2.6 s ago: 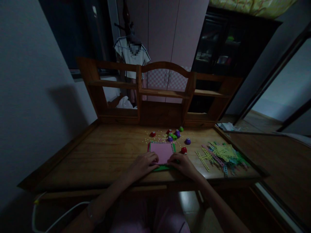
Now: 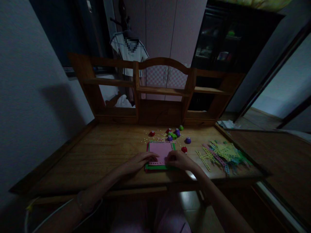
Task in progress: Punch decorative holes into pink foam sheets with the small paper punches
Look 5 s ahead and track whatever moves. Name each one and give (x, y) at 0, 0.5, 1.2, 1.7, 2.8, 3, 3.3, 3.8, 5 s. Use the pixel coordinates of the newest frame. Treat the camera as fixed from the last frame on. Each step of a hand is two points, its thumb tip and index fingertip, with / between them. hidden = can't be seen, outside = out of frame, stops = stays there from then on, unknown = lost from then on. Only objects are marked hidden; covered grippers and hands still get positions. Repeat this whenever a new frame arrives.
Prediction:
left hand: (152, 160)/(159, 158) (152, 161)/(162, 161) (153, 168)/(165, 167) (150, 171)/(163, 165) (147, 168)/(161, 162) (150, 170)/(163, 164) (147, 174)/(162, 164) (167, 182)/(165, 165) (161, 183)/(165, 167)

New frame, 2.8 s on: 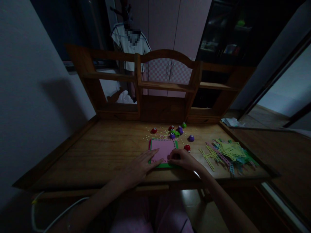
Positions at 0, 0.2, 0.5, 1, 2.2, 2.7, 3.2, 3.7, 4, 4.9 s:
left hand: (148, 166)/(163, 160) (151, 168)/(165, 162) (148, 172)/(164, 162) (168, 180)/(167, 163) (162, 181)/(167, 165) (164, 180)/(167, 162) (163, 179)/(168, 163) (162, 178)/(168, 163) (166, 179)/(170, 164) (150, 176)/(157, 164)
right hand: (170, 161)/(170, 160) (169, 161)/(170, 159) (169, 160)/(170, 160) (169, 161)/(170, 159) (171, 160)/(170, 156) (171, 160)/(172, 160) (173, 162)/(171, 156) (180, 170)/(172, 162) (183, 170)/(175, 162) (178, 171)/(171, 162)

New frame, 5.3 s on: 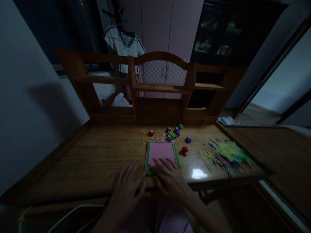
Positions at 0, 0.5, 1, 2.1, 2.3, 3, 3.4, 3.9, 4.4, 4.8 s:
left hand: (143, 183)/(149, 169) (144, 183)/(149, 170) (167, 185)/(173, 171) (144, 187)/(153, 175) (141, 173)/(144, 166) (149, 163)/(150, 154) (149, 163)/(151, 153) (150, 163)/(152, 153) (150, 164)/(152, 153) (151, 166)/(153, 153)
right hand: (159, 178)/(153, 168) (178, 173)/(171, 169) (180, 178)/(173, 170) (182, 181)/(175, 170) (183, 177)/(177, 166) (156, 167)/(156, 163) (151, 167)/(151, 164) (150, 168)/(150, 166) (150, 170)/(150, 169) (157, 178)/(155, 166)

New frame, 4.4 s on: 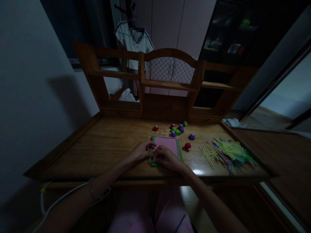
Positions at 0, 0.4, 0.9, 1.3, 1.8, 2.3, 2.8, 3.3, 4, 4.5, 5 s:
pink punched strip: hidden (157, 161) (158, 160) (163, 161) (163, 159) (169, 162) (168, 159) (173, 161) (178, 160) (183, 166) (216, 151)
left hand: (154, 156)/(156, 146) (155, 158)/(157, 146) (156, 158)/(156, 146) (161, 158)/(158, 146) (160, 156)/(158, 146) (160, 157)/(159, 146) (157, 159)/(169, 153) (159, 160)/(171, 154) (166, 165)/(175, 156) (161, 163)/(176, 157) (170, 163)/(174, 155)
right hand: (155, 161)/(154, 160) (160, 168)/(159, 157) (160, 161)/(159, 160) (167, 164)/(165, 161) (164, 161)/(163, 158) (173, 166)/(170, 162) (170, 162)/(170, 161) (177, 162)/(173, 158) (182, 167)/(181, 166) (189, 169)/(188, 169) (227, 162)/(224, 162)

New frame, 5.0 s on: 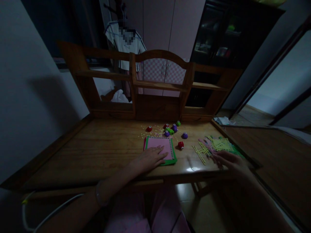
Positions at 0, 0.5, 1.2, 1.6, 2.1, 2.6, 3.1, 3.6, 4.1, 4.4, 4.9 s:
left hand: (164, 163)/(168, 154) (155, 157)/(161, 152) (149, 153)/(153, 148) (154, 159)/(155, 159) (156, 157)/(155, 157) (159, 156)/(156, 157) (160, 156)/(157, 156) (158, 156)/(157, 157) (155, 157)/(158, 154) (153, 157)/(160, 154) (153, 161)/(159, 161)
right hand: (216, 157)/(214, 158) (216, 145)/(222, 137) (172, 153)/(166, 152) (169, 158)/(166, 157) (167, 157)/(167, 156) stops

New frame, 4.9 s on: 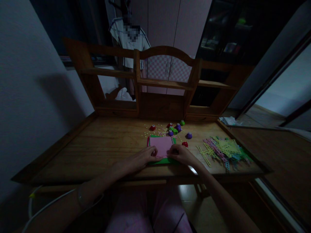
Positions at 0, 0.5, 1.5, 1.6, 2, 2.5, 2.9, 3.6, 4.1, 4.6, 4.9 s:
left hand: (156, 160)/(162, 161) (157, 161)/(162, 161) (146, 161)/(158, 160) (144, 161)/(156, 161) (141, 163)/(154, 159) (161, 173)/(171, 161) (144, 172)/(156, 164) (146, 173)/(155, 164) (161, 166)/(166, 158) (153, 167)/(161, 160) (145, 168)/(153, 160)
right hand: (169, 156)/(170, 154) (167, 167)/(162, 157) (179, 164)/(173, 158) (179, 163)/(173, 157) (179, 164)/(173, 159) (178, 164)/(172, 159) (179, 163)/(173, 160) (174, 166)/(167, 157) (181, 166)/(174, 158) (181, 166)/(174, 158) (180, 164)/(173, 157)

